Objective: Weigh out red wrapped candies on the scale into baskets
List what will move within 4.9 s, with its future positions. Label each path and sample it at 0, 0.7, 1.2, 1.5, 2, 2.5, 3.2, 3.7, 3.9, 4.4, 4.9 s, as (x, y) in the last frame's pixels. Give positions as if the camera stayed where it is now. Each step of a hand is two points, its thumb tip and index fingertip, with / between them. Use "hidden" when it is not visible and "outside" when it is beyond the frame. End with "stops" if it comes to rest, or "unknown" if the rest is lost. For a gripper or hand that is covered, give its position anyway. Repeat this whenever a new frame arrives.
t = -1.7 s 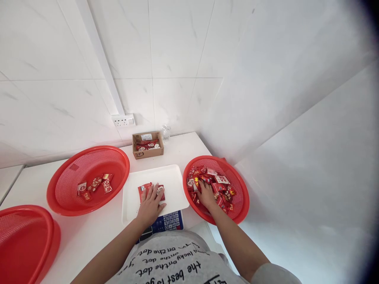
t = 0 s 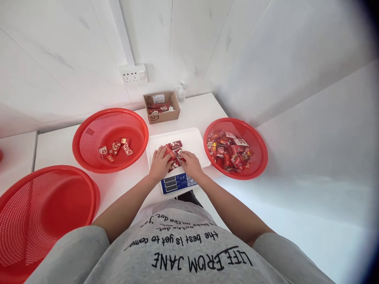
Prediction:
small red and gold candy: (179, 157) (189, 161) (182, 154) (179, 149) stops
dark red candy packet: (176, 145) (176, 145) (196, 150) (213, 158) hidden hidden hidden hidden hidden hidden hidden
left hand: (171, 161)/(172, 157) (180, 155)/(181, 149) (195, 155)/(196, 143) (193, 167)/(188, 151) (191, 160)/(185, 146) (190, 157)/(184, 146) (177, 166)/(170, 151) (179, 164)/(173, 152) (180, 163)/(175, 152) (183, 162)/(177, 156) (189, 162)/(187, 149)
right hand: (182, 161)/(177, 155) (196, 160)/(192, 160) (204, 159)/(197, 152) (215, 157)/(209, 151) (211, 167)/(210, 156) stops

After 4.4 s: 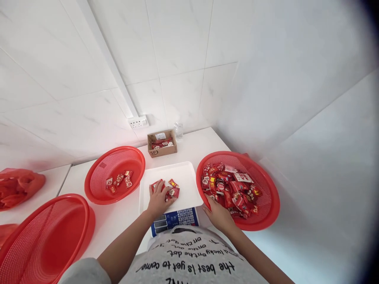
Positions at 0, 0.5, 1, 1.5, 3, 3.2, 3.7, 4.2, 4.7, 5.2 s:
red plastic basket: (115, 174) (115, 174) (115, 174) (115, 174) (115, 174) (115, 174) (92, 178) (62, 184) (9, 190) (9, 190)
red plastic basket: (41, 241) (41, 241) (41, 241) (41, 241) (41, 241) (41, 241) (41, 241) (41, 241) (69, 239) (78, 206)
left hand: (174, 198)/(169, 191) (179, 199)/(179, 185) (170, 199)/(166, 185) (165, 205)/(167, 189) (146, 192)/(142, 182) (118, 191)/(115, 186) unknown
right hand: (205, 206)/(205, 194) (206, 208)/(205, 195) (195, 205)/(193, 192) (248, 199)/(244, 182) (198, 190)/(198, 182) (200, 193)/(201, 185) stops

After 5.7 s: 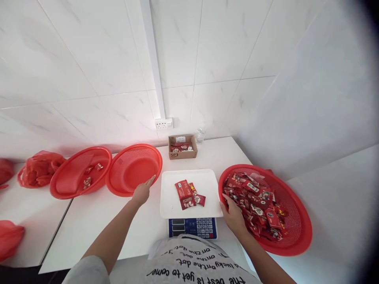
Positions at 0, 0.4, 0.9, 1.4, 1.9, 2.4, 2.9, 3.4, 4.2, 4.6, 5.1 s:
red plastic basket: (81, 172) (81, 172) (81, 172) (81, 172) (81, 172) (81, 172) (81, 172) (81, 172) (72, 200) (70, 208) (70, 208)
red plastic basket: (134, 170) (135, 166) (133, 171) (140, 161) (138, 166) stops
handful of red wrapped candies: (189, 195) (189, 195) (189, 195) (189, 195) (189, 195) (193, 195) (169, 170) (152, 165) stops
left hand: (146, 189)/(154, 175) (143, 186)/(150, 176) (150, 184)/(152, 177) (147, 184)/(153, 179) (182, 198)/(180, 181) (196, 199)/(193, 194) (171, 171)/(168, 173) (150, 174)/(147, 171) unknown

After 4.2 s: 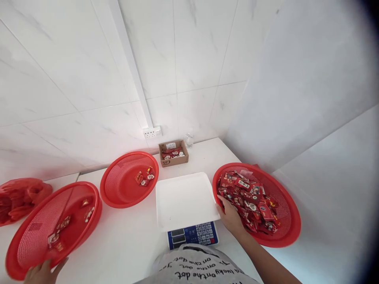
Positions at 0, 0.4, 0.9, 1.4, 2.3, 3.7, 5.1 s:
bunch of red candy packets: hidden hidden hidden hidden (257, 200) (190, 202) (185, 202)
right hand: (218, 204)/(217, 196) (218, 204)/(217, 196) (219, 203)/(218, 195) (226, 204)/(227, 191) (251, 196)/(248, 197) (197, 212)/(191, 203) (204, 193)/(203, 194)

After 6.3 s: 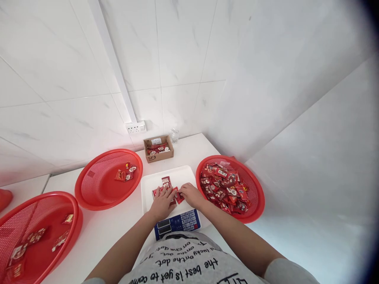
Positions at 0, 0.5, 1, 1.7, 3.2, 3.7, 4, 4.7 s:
left hand: (174, 204)/(177, 191) (173, 213)/(176, 196) (176, 207)/(176, 190) (178, 207)/(178, 192) (178, 203)/(174, 189) unknown
right hand: (181, 193)/(177, 194) (179, 188)/(174, 185) (184, 195)/(179, 189) (204, 190)/(203, 184) (201, 197)/(201, 187) (201, 197)/(201, 187) (201, 196)/(201, 188) (205, 191)/(203, 190)

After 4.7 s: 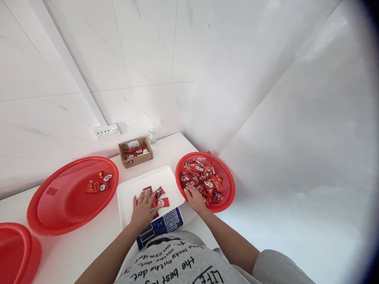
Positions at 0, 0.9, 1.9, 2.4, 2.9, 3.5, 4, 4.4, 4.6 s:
red plastic basket: (73, 196) (73, 196) (73, 196) (73, 196) (73, 196) (73, 196) (73, 196) (73, 205) hidden
bright red candy packet: hidden hidden hidden hidden (210, 182) (164, 201) (163, 204) stops
right hand: (185, 189)/(183, 188) (196, 187)/(193, 183) (206, 186)/(207, 179) (204, 185)/(204, 189) (209, 182)/(208, 181) (166, 196)/(161, 191) (181, 193)/(178, 188) stops

